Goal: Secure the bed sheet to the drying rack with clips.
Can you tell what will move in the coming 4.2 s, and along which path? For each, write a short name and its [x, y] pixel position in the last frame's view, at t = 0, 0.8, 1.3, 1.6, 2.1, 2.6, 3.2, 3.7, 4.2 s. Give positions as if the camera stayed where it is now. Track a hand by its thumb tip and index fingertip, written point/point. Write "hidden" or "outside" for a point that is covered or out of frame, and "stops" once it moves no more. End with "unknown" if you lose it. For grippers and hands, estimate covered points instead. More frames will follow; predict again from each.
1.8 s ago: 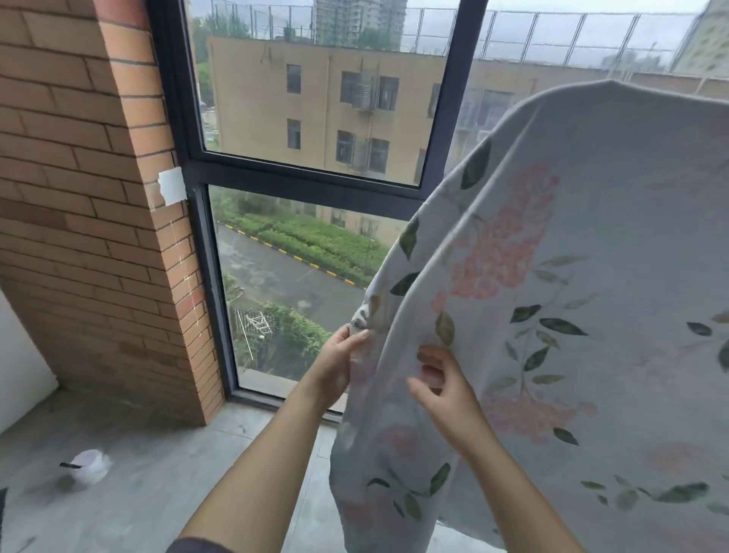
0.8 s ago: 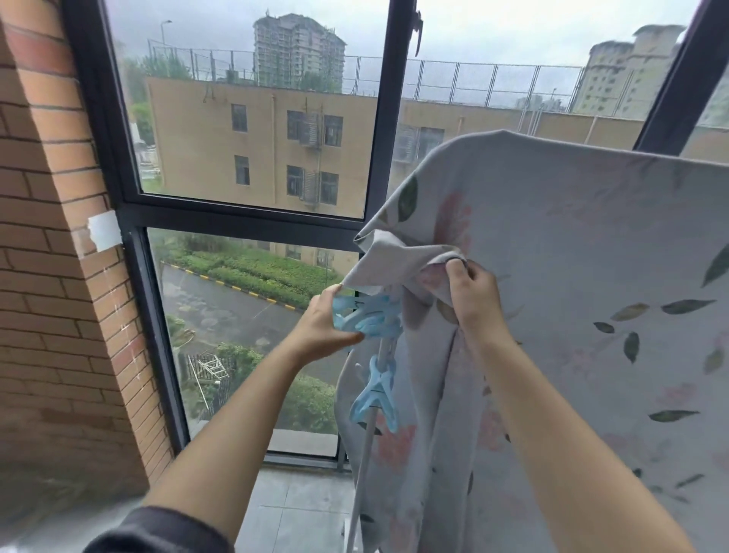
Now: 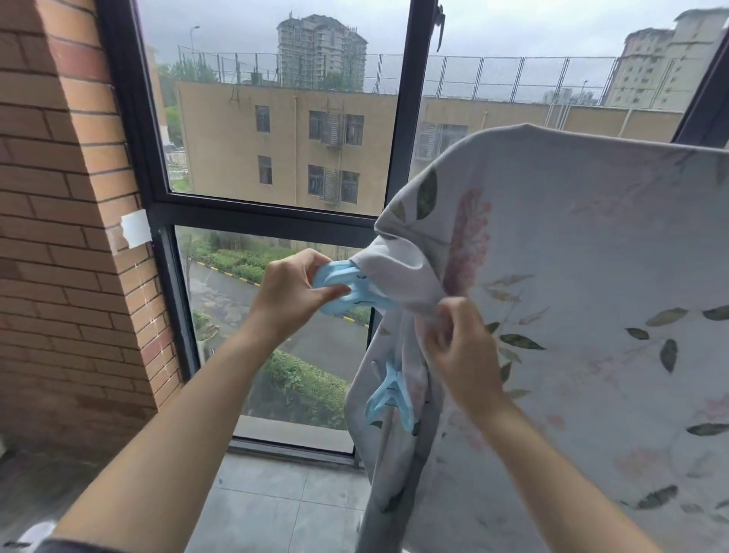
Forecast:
floral bed sheet: [552, 336] [563, 355] stops
large light blue plastic clip: [347, 286] [357, 281] [350, 288] [348, 291] [268, 291] [193, 291] [342, 232] [420, 247] [452, 295]
large light blue plastic clip: [391, 398] [398, 387] [404, 386] [407, 396] [353, 434] [350, 305] [397, 313] [467, 312] [500, 351]
left hand: [349, 288]/[333, 266] [366, 285]/[347, 262] [359, 291]/[340, 268] [360, 294]/[339, 270] [281, 292]/[255, 279] [196, 304]/[155, 279] [344, 249]/[312, 194] [413, 227]/[404, 225] [425, 257]/[431, 280]
right hand: [426, 323]/[438, 315] [372, 404]/[425, 381] [399, 407]/[420, 399] [423, 410]/[427, 401] [359, 440]/[370, 399] [366, 302]/[377, 277] [400, 321]/[385, 257] [460, 325]/[424, 274] [510, 351]/[480, 337]

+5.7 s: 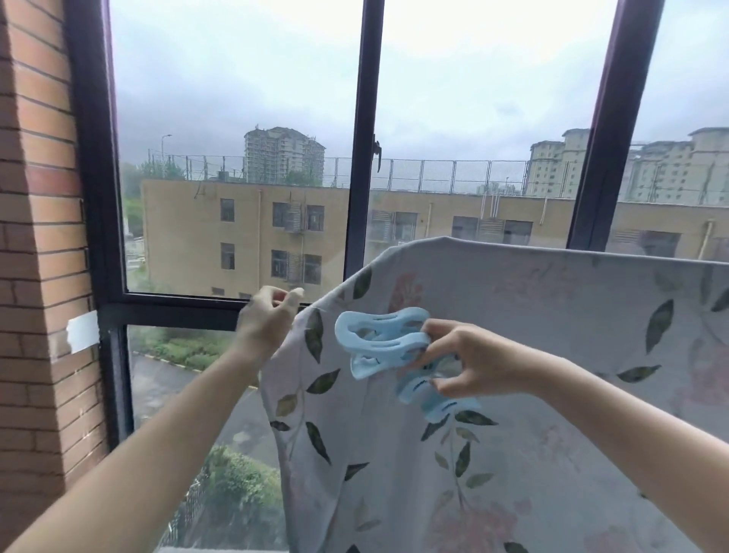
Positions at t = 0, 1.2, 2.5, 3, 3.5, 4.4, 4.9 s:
floral bed sheet: [513, 405] [679, 367] [679, 367] [679, 367] [679, 367] [553, 410] [472, 408]
large light blue plastic clip: [382, 340] [494, 212] [493, 224] stops
large light blue plastic clip: [436, 393] [606, 320] [598, 324] [660, 355] [724, 452] [552, 520] [387, 515]
left hand: [304, 290]/[293, 298] [523, 191]/[520, 172] [524, 257]/[527, 236] [565, 287]/[574, 246] [698, 415]/[687, 426] outside [329, 489]/[317, 485]
right hand: [430, 383]/[403, 371] [602, 320]/[571, 280] [589, 322]/[565, 285] [683, 342]/[659, 326] outside/[710, 422] [562, 536]/[555, 493] [396, 538]/[399, 490]

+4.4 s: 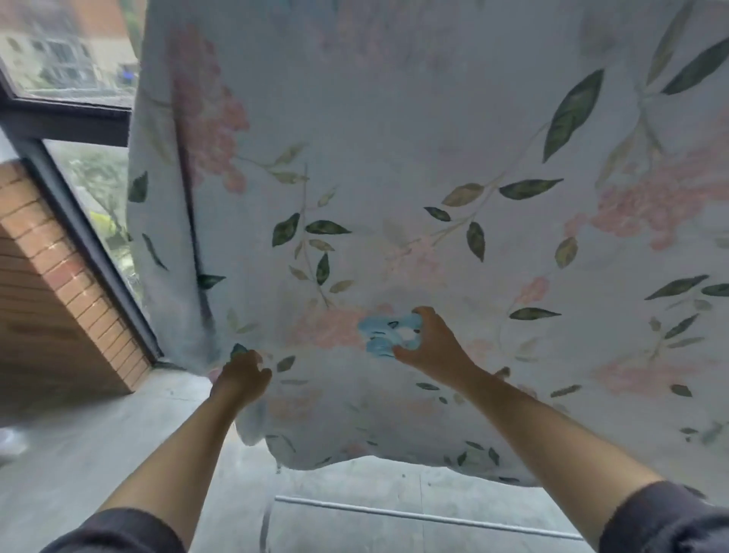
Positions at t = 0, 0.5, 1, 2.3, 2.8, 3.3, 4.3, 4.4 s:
floral bed sheet: [444, 239] [291, 220] [244, 210] [295, 203] [305, 214] [369, 219] [508, 237] [508, 237]
large light blue plastic clip: [392, 334] [232, 317] [171, 236] [131, 131] [154, 128] [258, 106] outside outside
left hand: [267, 367]/[259, 365] [163, 290]/[181, 290] outside/[4, 92] outside outside [28, 28]/outside outside outside
right hand: [392, 347]/[408, 313] [238, 334]/[252, 299] [176, 251]/[187, 207] [139, 147]/[128, 104] [154, 141]/[158, 90] [256, 132]/[290, 42] outside outside

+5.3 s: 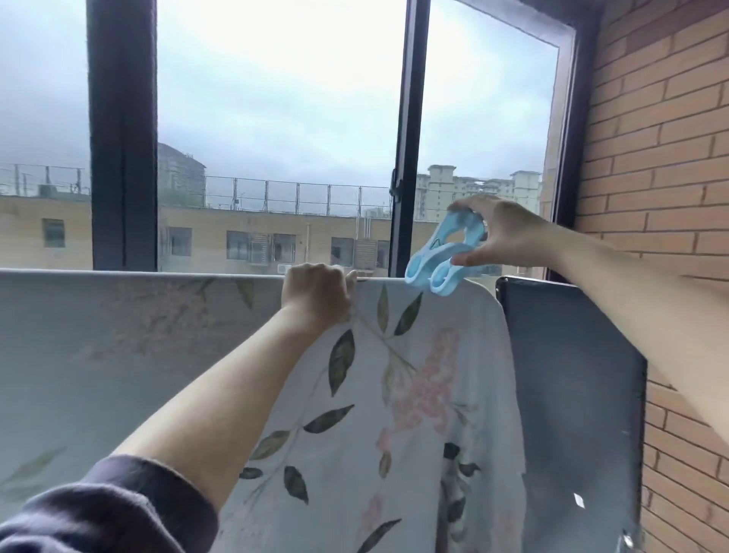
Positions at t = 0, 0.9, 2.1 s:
large light blue plastic clip: [448, 251] [449, 257] [427, 262]
right hand: [450, 261]/[446, 206] [448, 249]/[429, 227] [460, 282]/[451, 280]

